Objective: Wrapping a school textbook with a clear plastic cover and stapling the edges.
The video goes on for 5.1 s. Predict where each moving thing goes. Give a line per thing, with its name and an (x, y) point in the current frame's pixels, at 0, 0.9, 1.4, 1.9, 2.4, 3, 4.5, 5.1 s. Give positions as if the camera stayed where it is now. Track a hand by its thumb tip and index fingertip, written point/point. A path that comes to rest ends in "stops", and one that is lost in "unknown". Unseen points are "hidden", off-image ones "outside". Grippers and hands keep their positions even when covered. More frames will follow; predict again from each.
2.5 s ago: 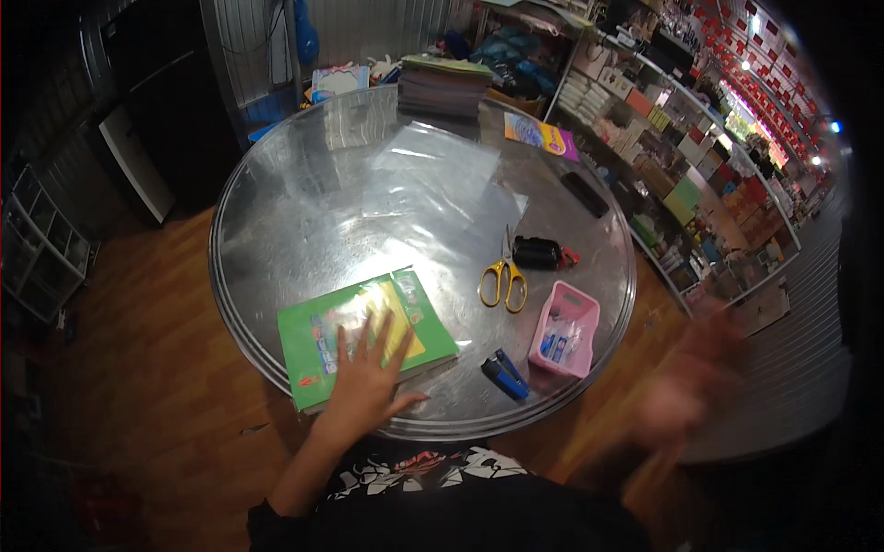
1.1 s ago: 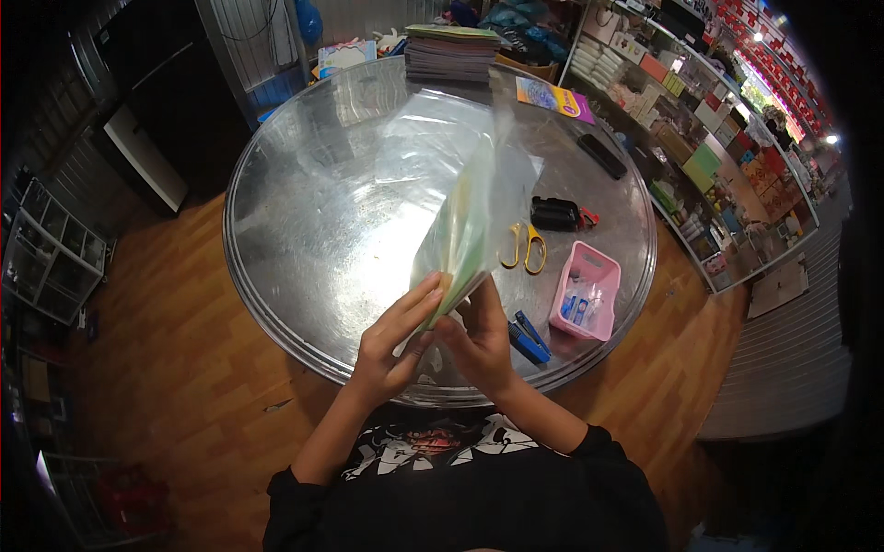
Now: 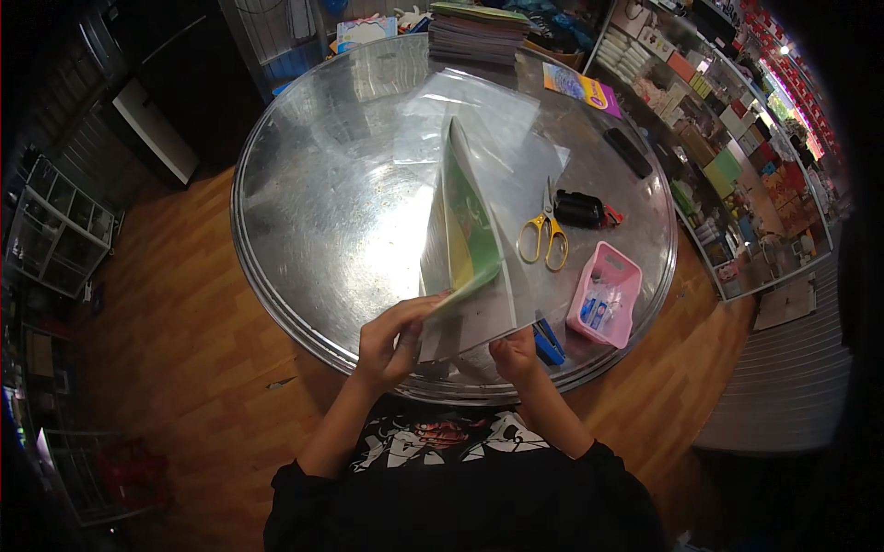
green textbook in clear plastic cover: (467, 248) (427, 253) (413, 226) (399, 232) (383, 230) (400, 254) (401, 259) (398, 264)
left hand: (429, 328)/(439, 307) (479, 382)/(391, 329) (409, 329)/(396, 277) (399, 327)/(381, 282) (388, 323)/(361, 282) (435, 379)/(428, 333) (343, 198)/(292, 157) (343, 189)/(282, 148)
right hand: (489, 350)/(481, 283) (500, 311)/(479, 298) (588, 156)/(588, 141) (470, 248)/(454, 225) (422, 171)/(420, 127) (411, 195)/(362, 195) (406, 105)/(403, 64) (468, 108)/(462, 97)

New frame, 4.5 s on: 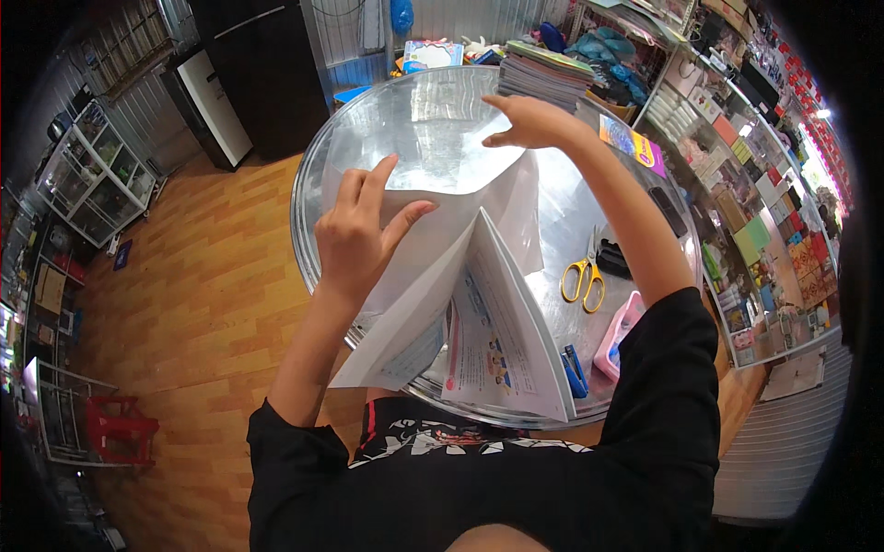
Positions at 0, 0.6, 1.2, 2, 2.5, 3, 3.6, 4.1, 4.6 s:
green textbook in clear plastic cover: (463, 276) (465, 278) (465, 272) (466, 268) (462, 271) (445, 269) stops
left hand: (431, 209)/(390, 161) (432, 201)/(383, 150) (425, 180)/(381, 146) (392, 201)/(395, 185) (393, 200)/(392, 188) (270, 195)/(275, 183) (434, 197)/(423, 184) (425, 200)/(418, 185) (430, 211)/(429, 189)
right hand: (486, 137)/(486, 98) (545, 151)/(541, 140) (594, 194)/(597, 183) (634, 202)/(628, 184) (534, 186)/(539, 161) (502, 189)/(509, 172) (507, 194)/(510, 173) (514, 260)/(525, 247) (492, 234)/(507, 235)

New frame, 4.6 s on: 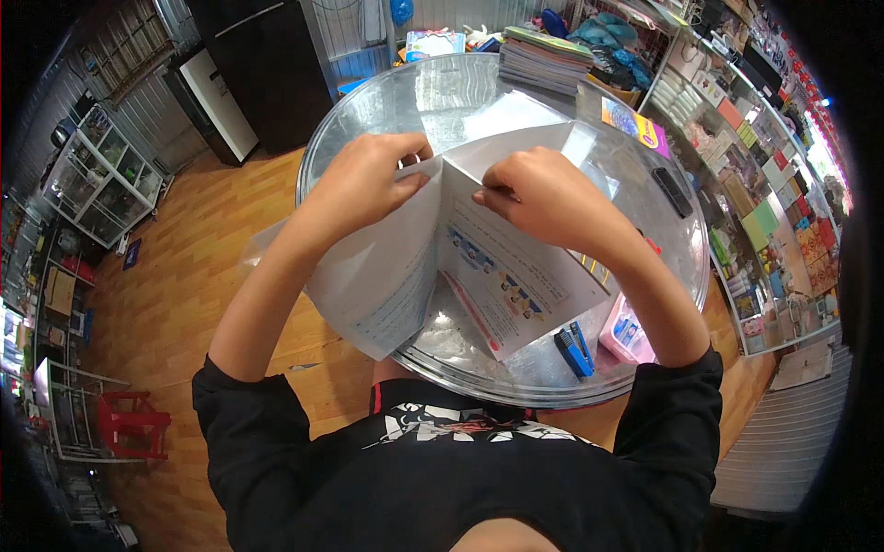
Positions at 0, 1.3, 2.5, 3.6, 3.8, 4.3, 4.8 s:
green textbook in clear plastic cover: (442, 241) (408, 265) (469, 279) (462, 289) stops
left hand: (424, 180)/(423, 160) (414, 162)/(401, 167) (424, 276)/(396, 249) (421, 315)/(421, 305) (409, 345)/(401, 326) (441, 357)/(455, 357) (448, 353)/(459, 346)
right hand: (484, 199)/(501, 201) (430, 187)/(419, 199) (506, 286)/(520, 257) (497, 357)/(481, 361) (498, 357)/(487, 362) (506, 349)/(494, 345) (519, 343)/(501, 338)

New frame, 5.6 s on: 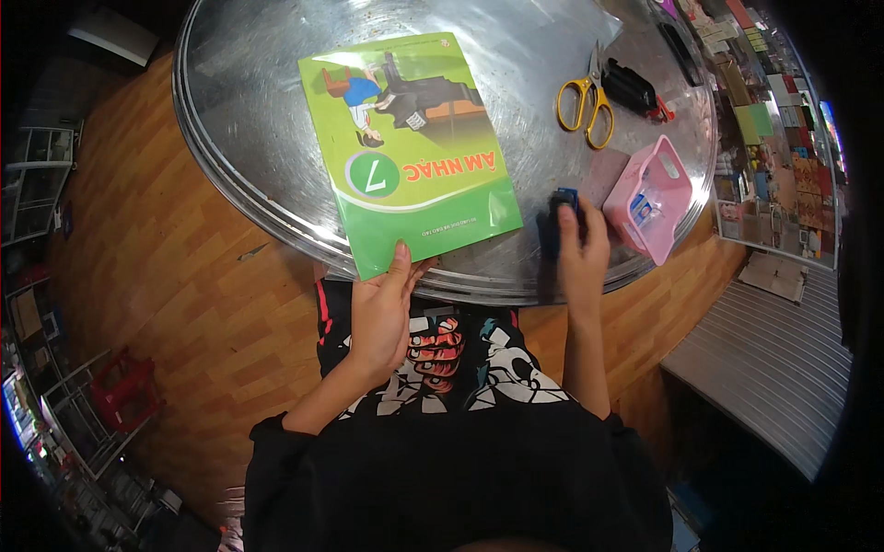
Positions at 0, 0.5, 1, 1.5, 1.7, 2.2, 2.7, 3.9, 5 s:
blue stapler: (566, 218) (473, 280) (461, 268) (462, 264) (473, 281) (581, 223) (579, 230) stops
left hand: (400, 244)/(419, 228) (409, 241)/(428, 233) (411, 239)/(432, 231) (409, 235)/(428, 225) (407, 240)/(425, 226) (348, 259)/(373, 245) (354, 259)/(343, 227) (394, 234)/(380, 181) (371, 259)/(380, 269)
right hand: (557, 210)/(578, 194) (490, 235)/(457, 251) (481, 220)/(448, 231) (472, 213)/(447, 227) (477, 245)/(456, 252) (559, 215)/(588, 201) (470, 254)/(495, 207) (408, 274)/(413, 238) (469, 234)/(468, 197)

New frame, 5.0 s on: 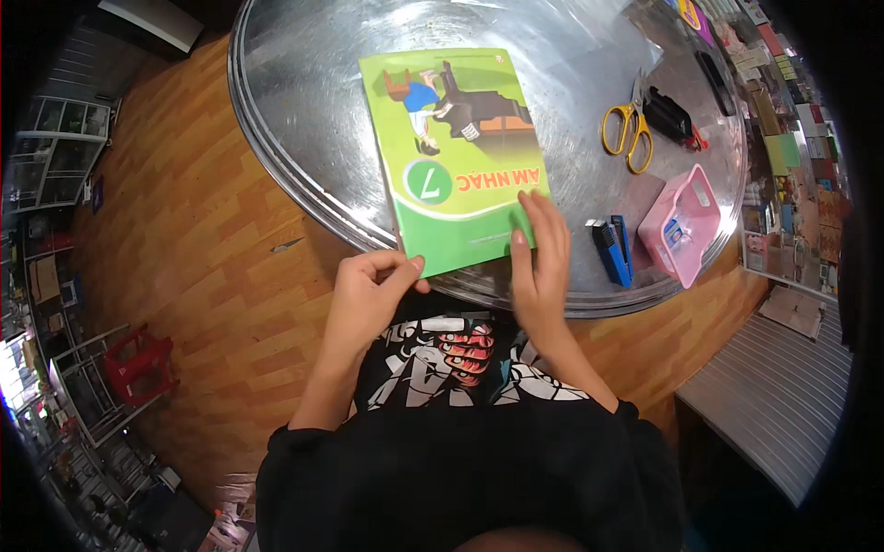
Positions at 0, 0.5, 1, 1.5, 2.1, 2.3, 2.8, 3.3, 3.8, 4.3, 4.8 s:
green textbook in clear plastic cover: (456, 155) (449, 160) (460, 161) (463, 160) (472, 163) (471, 160) (468, 159) (471, 163) (471, 164) (465, 173) (457, 166)
blue stapler: (612, 251) (612, 251) (612, 251) (612, 251) (595, 275) (557, 306) (548, 294) (542, 295) (618, 260) (608, 240) (612, 252)
left hand: (421, 261)/(429, 271) (511, 273)/(506, 286) (492, 253)/(482, 276) (489, 250)/(477, 283) (519, 252)/(492, 294) (522, 252)/(514, 285) (522, 258)/(517, 271) (520, 260)/(512, 283) (528, 235)/(537, 188) (491, 157)/(495, 118) (449, 79)/(430, 73)
right hand: (514, 246)/(516, 211) (558, 219)/(555, 233) (519, 278)/(516, 284) (525, 279)/(523, 288) (595, 262)/(598, 242) (559, 301)/(547, 270) (558, 268)/(538, 252) (544, 263)/(529, 259) (600, 255)/(625, 244) (588, 238)/(618, 224) (509, 258)/(531, 196)

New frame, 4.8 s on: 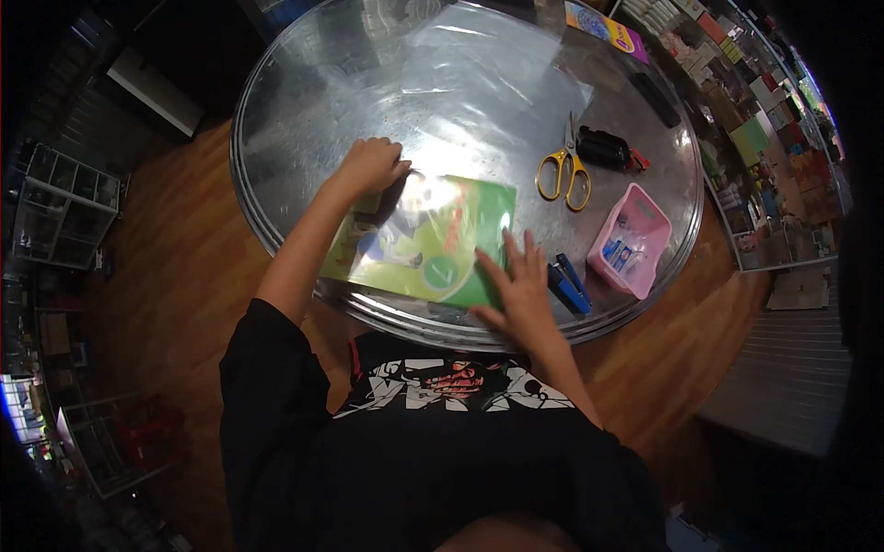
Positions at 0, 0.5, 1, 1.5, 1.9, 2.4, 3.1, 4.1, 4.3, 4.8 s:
green textbook in clear plastic cover: (421, 237) (395, 235) (424, 241) (428, 238) (429, 238) (416, 219) (426, 215) (429, 222) stops
blue stapler: (568, 284) (568, 284) (568, 284) (568, 284) (568, 284) (568, 284) hidden (472, 326) (468, 323) (530, 292)
left hand: (409, 164)/(395, 161) (341, 264)/(326, 264) (391, 307)/(384, 299) (418, 349)/(429, 351) (450, 372)/(465, 342) (398, 315)/(433, 304) (422, 306)/(443, 289) (426, 302)/(444, 288) (439, 305)/(453, 292) (436, 301)/(452, 286)
right hand: (475, 309)/(482, 252) (462, 261)/(478, 242) (486, 320)/(485, 320) (496, 297)/(488, 306) (499, 288)/(490, 287) (470, 289)/(453, 286) (527, 266)/(538, 221) (464, 328)/(475, 298) (460, 311)/(468, 286) (536, 264)/(530, 264)

